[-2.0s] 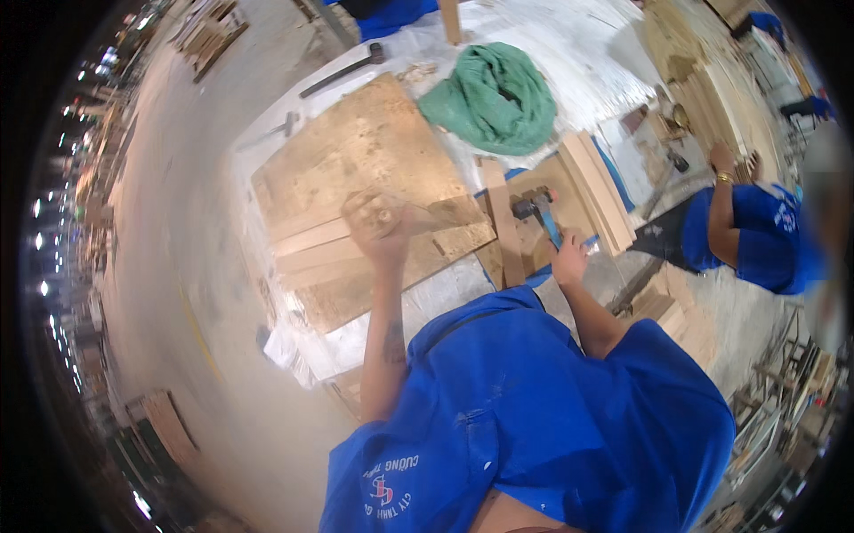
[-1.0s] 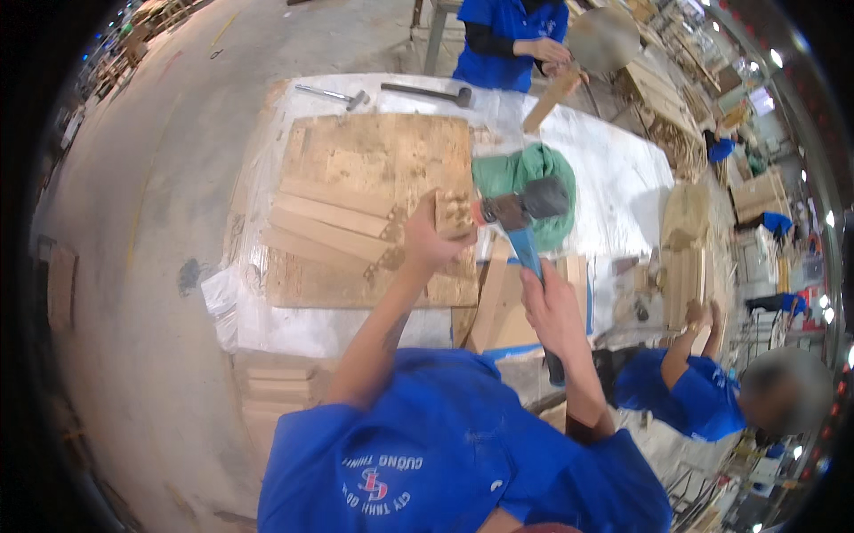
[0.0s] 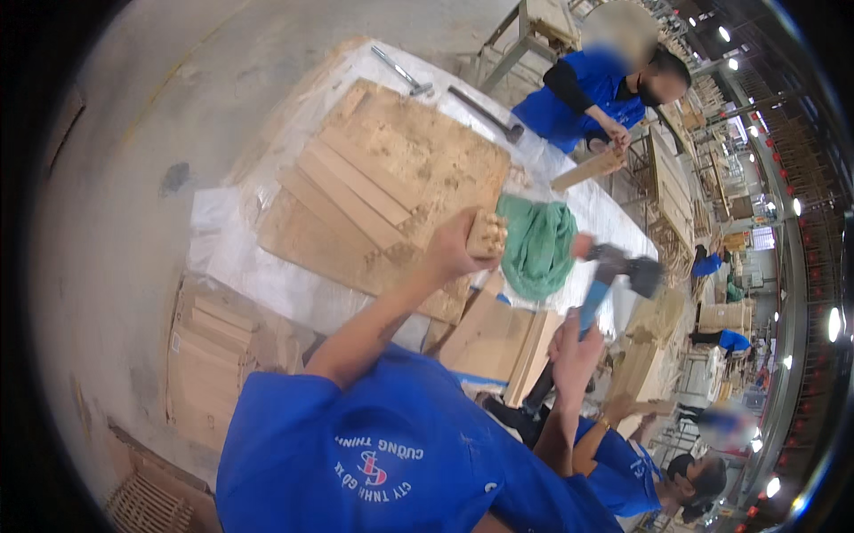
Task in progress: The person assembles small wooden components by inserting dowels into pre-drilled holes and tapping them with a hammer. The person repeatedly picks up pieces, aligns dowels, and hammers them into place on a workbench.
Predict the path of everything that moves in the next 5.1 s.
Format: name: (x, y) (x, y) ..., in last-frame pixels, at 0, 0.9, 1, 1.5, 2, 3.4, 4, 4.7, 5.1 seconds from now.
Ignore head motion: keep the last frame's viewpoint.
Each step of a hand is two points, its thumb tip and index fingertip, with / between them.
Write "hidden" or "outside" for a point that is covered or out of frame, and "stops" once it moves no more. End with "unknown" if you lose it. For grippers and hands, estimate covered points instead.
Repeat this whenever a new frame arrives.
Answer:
blue-handled mallet with black and orange head: (596, 293) (537, 260) (576, 265) (592, 291) (577, 285) (632, 289) (598, 279) (598, 316) (589, 301)
bundle of wooden slats with dowels: (487, 235) (481, 234) (487, 238) (456, 229) (459, 233) (479, 248) (485, 252) stops
left hand: (501, 259)/(489, 215) (496, 261)/(483, 215) (501, 267)/(491, 219) (477, 251)/(470, 204) (479, 251)/(470, 211) (496, 271)/(491, 232) (496, 271)/(493, 234) (496, 279)/(493, 237) (493, 278)/(493, 231)
right hand: (573, 314)/(567, 318) (534, 295)/(553, 284) (549, 295)/(567, 286) (526, 296)/(531, 298) (525, 305)/(531, 304) (573, 298)/(580, 295) (550, 298)/(559, 293) (553, 332)/(567, 318) (550, 323)/(561, 319)

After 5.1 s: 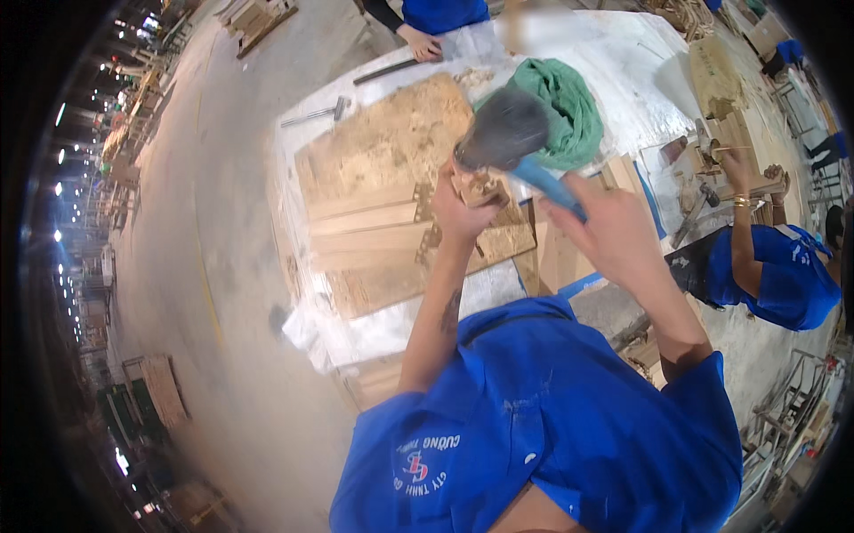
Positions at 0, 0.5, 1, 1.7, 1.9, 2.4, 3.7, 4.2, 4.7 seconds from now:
blue-handled mallet with black and orange head: (532, 172) (620, 182) (606, 201) (617, 237) stops
bundle of wooden slats with dowels: (478, 185) (482, 179) (476, 175) (451, 147) (500, 142) (476, 187) (438, 190) (449, 189) (460, 182)
left hand: (505, 192)/(465, 157) (507, 183)/(471, 155) (499, 176)/(470, 153) (350, 157)/(365, 141) (385, 168)/(416, 146) (480, 213)/(444, 181) (471, 193)/(423, 172) (480, 190)/(432, 167) (486, 188)/(439, 162)
right hand: (556, 206)/(572, 189) (579, 210)/(587, 195) (593, 223)/(600, 215) (542, 236)/(553, 198) (515, 169)/(547, 111) (462, 198)/(487, 156) (461, 177)/(447, 161) (442, 186)/(442, 173) (452, 181)/(452, 169)

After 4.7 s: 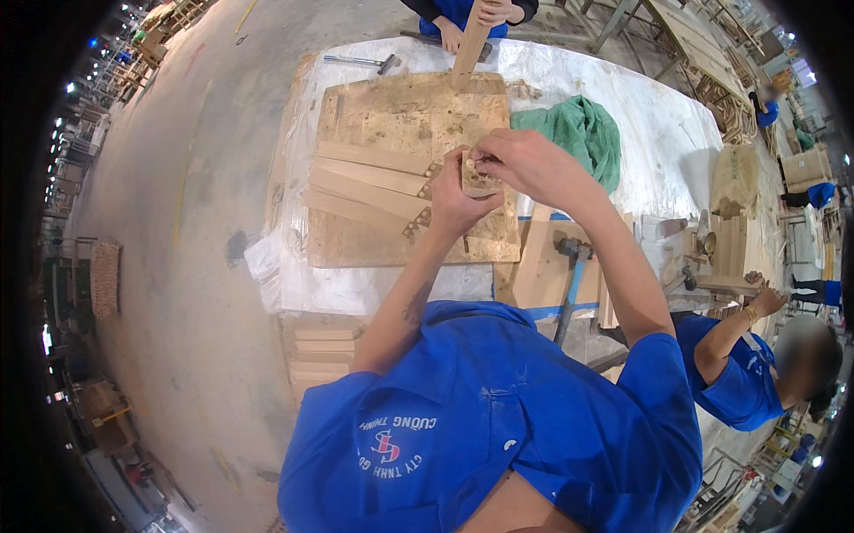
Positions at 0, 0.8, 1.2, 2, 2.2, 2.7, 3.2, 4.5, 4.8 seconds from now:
blue-handled mallet with black and orange head: (575, 277) (575, 277) (575, 277) (575, 277) (575, 277) (575, 277) (585, 261) (473, 157) (462, 155)
bundle of wooden slats with dowels: (480, 175) (468, 177) (471, 175) (465, 167) (469, 168) (449, 167) (466, 177) (477, 179) (482, 182)
left hand: (502, 188)/(468, 149) (501, 189)/(458, 148) (499, 187)/(460, 147) (491, 177)/(450, 142) (494, 177)/(454, 143) (477, 174)/(443, 144) (493, 182)/(458, 151) (502, 192)/(462, 158) (505, 188)/(466, 155)
right hand: (482, 168)/(485, 157) (478, 172)/(479, 157) (478, 167)/(480, 158) (471, 159)/(472, 149) (478, 161)/(478, 152) (567, 209)/(578, 197) (572, 268)/(582, 268) (560, 162)/(580, 152) (559, 158)/(581, 148)

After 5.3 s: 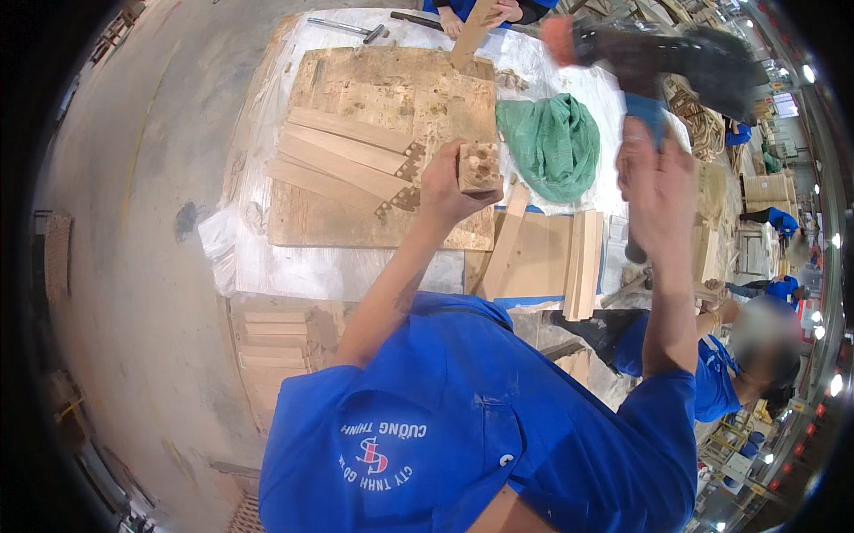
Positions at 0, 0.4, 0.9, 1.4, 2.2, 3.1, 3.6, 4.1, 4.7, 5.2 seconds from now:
blue-handled mallet with black and orange head: (643, 112) (645, 104) (688, 139) (654, 164) (603, 197) (627, 171) (641, 219) (557, 164) (617, 196) (685, 179)
bundle of wooden slats with dowels: (479, 167) (499, 180) (483, 174) (467, 165) (486, 168) (492, 175) (495, 176) (484, 169) (493, 172) (492, 165)
left hand: (502, 187)/(469, 141) (518, 203)/(493, 151) (508, 197)/(475, 148) (489, 176)/(454, 138) (507, 184)/(474, 136) (514, 189)/(490, 148) (511, 194)/(486, 148) (500, 180)/(473, 140) (511, 193)/(484, 145) (512, 183)/(478, 137)
right hand: (615, 126)/(616, 123) (631, 133)/(624, 140) (658, 146)/(637, 175) (615, 179)/(618, 162) (586, 220)/(595, 206) (610, 189)/(611, 185) (618, 226)/(612, 222) (557, 192)/(569, 186) (596, 210)/(597, 208) (603, 185)/(605, 176)

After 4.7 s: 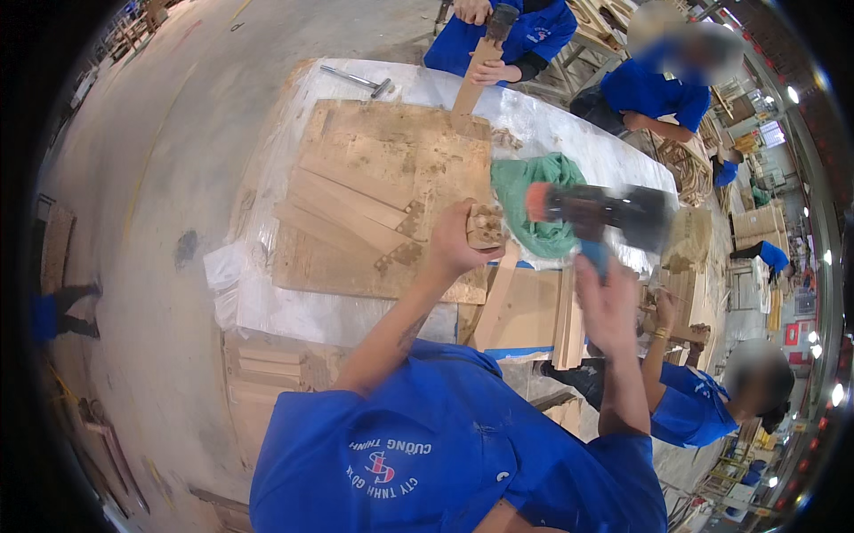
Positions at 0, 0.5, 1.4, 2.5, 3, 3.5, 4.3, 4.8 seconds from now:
blue-handled mallet with black and orange head: (592, 245) (651, 225) (668, 225) (598, 256) (564, 256) (606, 244) (719, 243) (633, 285)
bundle of wooden slats with dowels: (484, 227) (483, 220) (467, 218) (468, 225) (474, 225) (494, 220) stops
left hand: (501, 245)/(476, 201) (502, 236)/(471, 194) (487, 233)/(458, 194) (489, 231)/(459, 200) (495, 233)/(463, 201) (512, 236)/(482, 195) (510, 239)/(476, 194) (507, 241)/(477, 197)
right hand: (575, 259)/(578, 257) (581, 237)/(584, 228) (620, 230)/(610, 225) (571, 264)/(555, 265) (510, 321)/(516, 314) (560, 321)/(573, 312) (601, 295)/(606, 295) (565, 338)/(571, 334)

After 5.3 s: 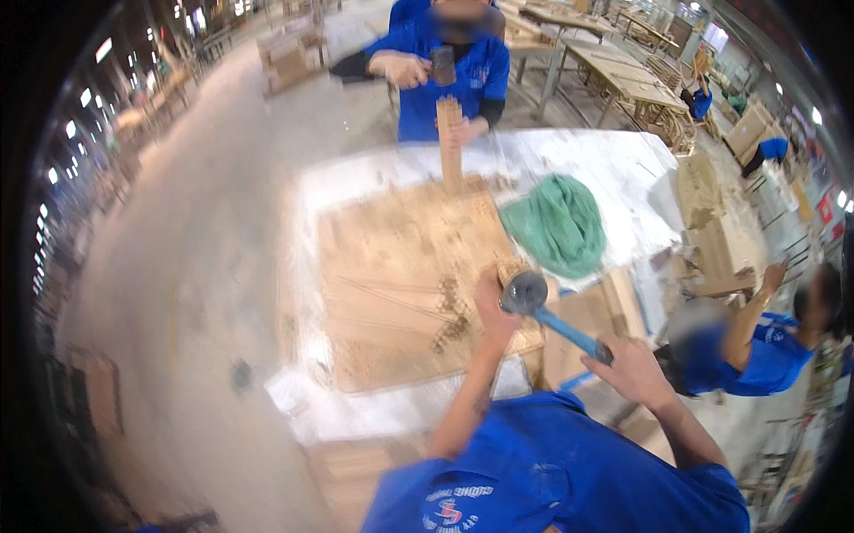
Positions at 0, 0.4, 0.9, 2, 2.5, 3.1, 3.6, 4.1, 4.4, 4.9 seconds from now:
blue-handled mallet with black and orange head: (550, 321) (602, 309) (596, 330) (615, 336) stops
bundle of wooden slats with dowels: (511, 277) (507, 289) (485, 291) (475, 315) (453, 348) (405, 318) (394, 310) stops
left hand: (535, 289)/(508, 268) (525, 289)/(491, 270) (494, 284)/(460, 264) (476, 326)/(466, 322) (420, 328)/(418, 335) (388, 291)/(369, 304) (374, 291)/(351, 304) (375, 293)/(351, 308) stops
right hand: (586, 358)/(600, 352) (601, 349)/(611, 344) (589, 358)/(592, 347) (512, 344)/(507, 324) (562, 321)/(559, 309) (715, 273)/(691, 261) (773, 309)/(762, 285) (766, 328)/(759, 299) stops

